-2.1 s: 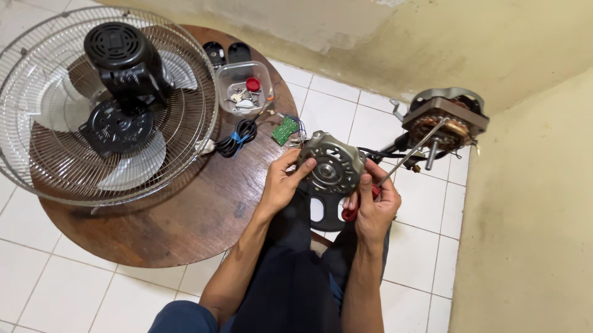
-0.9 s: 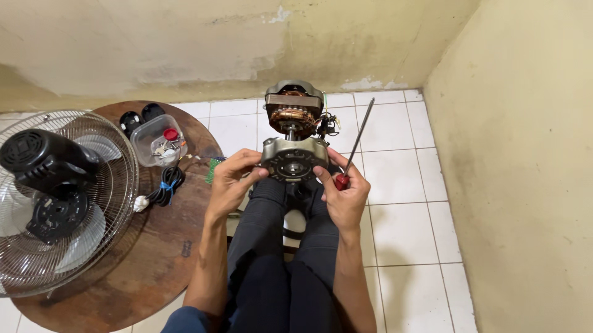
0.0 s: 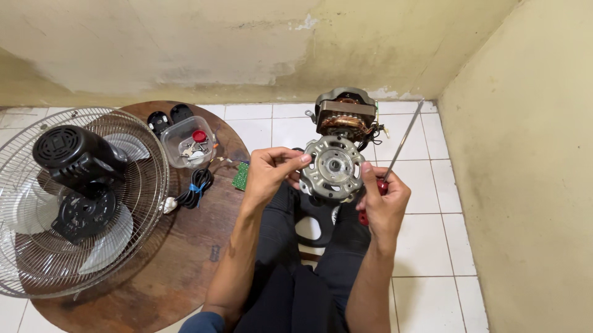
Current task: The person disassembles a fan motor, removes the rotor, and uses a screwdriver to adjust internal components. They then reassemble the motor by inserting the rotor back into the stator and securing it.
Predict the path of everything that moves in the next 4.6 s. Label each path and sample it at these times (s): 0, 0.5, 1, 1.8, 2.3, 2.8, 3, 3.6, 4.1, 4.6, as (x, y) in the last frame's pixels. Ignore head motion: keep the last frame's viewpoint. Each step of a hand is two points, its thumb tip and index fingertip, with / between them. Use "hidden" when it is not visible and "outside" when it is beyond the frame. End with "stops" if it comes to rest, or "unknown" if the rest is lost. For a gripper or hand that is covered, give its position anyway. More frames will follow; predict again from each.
gray metal motor end cover: (333, 168) (339, 168) (342, 168) (318, 151) (326, 156) (297, 161) (302, 174) (339, 165) (337, 148) (342, 154)
red-handled screwdriver: (385, 181) (374, 179) (393, 186) (383, 196) (384, 195) (387, 202) (386, 205) (376, 186) (378, 170) (385, 173)
left hand: (304, 158)/(305, 156) (318, 198)/(319, 165) (307, 185)/(314, 155) (288, 159)/(288, 137) (295, 161)/(297, 139) (273, 155)/(274, 139) (277, 165)/(282, 160) (336, 173)/(336, 140) (318, 155)/(316, 134) (318, 162)/(316, 136)
right hand: (365, 165)/(362, 172) (359, 164)/(353, 164) (369, 173)/(378, 161) (351, 187)/(363, 168) (353, 182)/(362, 172) (360, 185)/(362, 182) (356, 190)/(362, 182) (355, 177)/(360, 167) (356, 159)/(360, 148) (362, 161)/(368, 149)

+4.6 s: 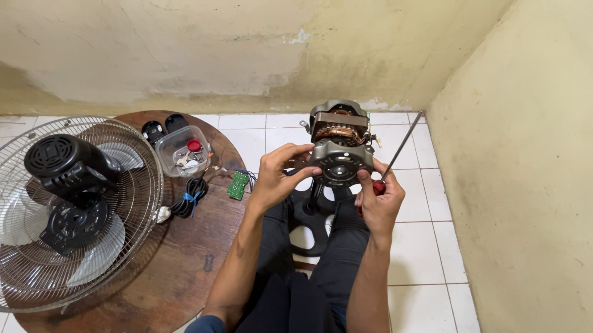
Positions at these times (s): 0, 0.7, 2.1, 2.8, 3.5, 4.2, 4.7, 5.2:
gray metal motor end cover: (341, 163) (337, 151) (337, 143) (338, 143) (339, 141) stops
red-handled screwdriver: (382, 181) (381, 169) (379, 160) (372, 174) (374, 168) (389, 156) (375, 150) (373, 149)
left hand: (318, 170)/(315, 146) (312, 155)/(311, 134) (314, 146)/(311, 126) (312, 156)/(310, 140) (312, 149)/(310, 133) (323, 143)/(316, 102) (330, 146)/(323, 106) (325, 134)/(323, 106)
right hand: (360, 169)/(365, 159) (353, 161)/(368, 147) (353, 151)/(367, 137) (351, 162)/(362, 155) (354, 155)/(365, 149) (355, 151)/(379, 130) (355, 145)/(372, 117) (350, 144)/(368, 118)

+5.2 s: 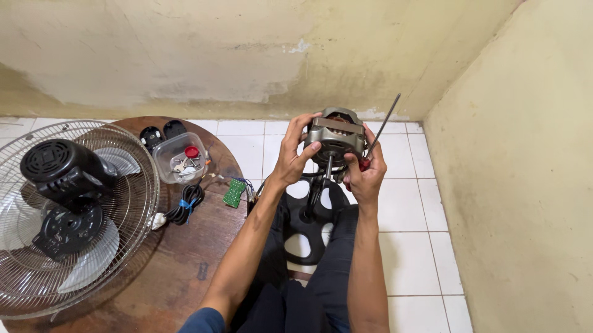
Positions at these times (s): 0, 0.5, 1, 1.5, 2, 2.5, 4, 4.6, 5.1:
red-handled screwdriver: (367, 157) (363, 158) (362, 157) (362, 160) (361, 163) (362, 156) (370, 162) (364, 165) (344, 183)
fan motor with copper windings: (337, 126) (332, 124) (334, 125) (337, 125) (334, 122) (332, 123) (328, 137) (329, 134) (331, 129)
left hand: (320, 142)/(319, 114) (317, 141)/(315, 112) (321, 131)/(315, 118) (311, 117)/(309, 114) (307, 108)/(317, 104) (327, 151)/(314, 109) (317, 114)/(335, 108) (307, 111)/(314, 112) (328, 156)/(312, 118)
right hand: (345, 152)/(362, 126) (335, 154)/(359, 128) (336, 154)/(361, 124) (336, 154)/(363, 125) (334, 154)/(360, 127) (344, 151)/(360, 123) (334, 174)/(355, 137) (326, 172)/(357, 147) (318, 182)/(348, 159)

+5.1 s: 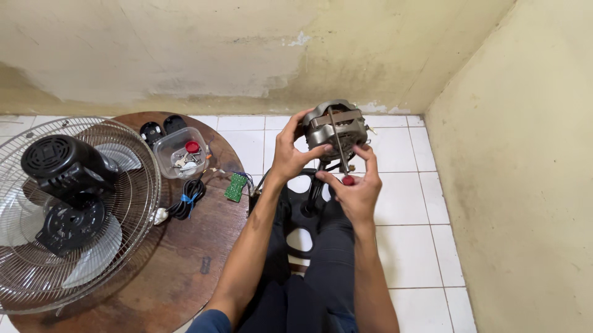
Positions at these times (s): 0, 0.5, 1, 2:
red-handled screwdriver: (347, 174) (373, 151) (370, 148) (367, 146)
left hand: (331, 147)/(314, 109) (321, 141)/(318, 102) (316, 110)/(318, 105) (316, 110)/(316, 108)
right hand: (321, 173)/(351, 150) (341, 147)/(370, 112) (343, 144)/(367, 112) (354, 139)/(365, 111)

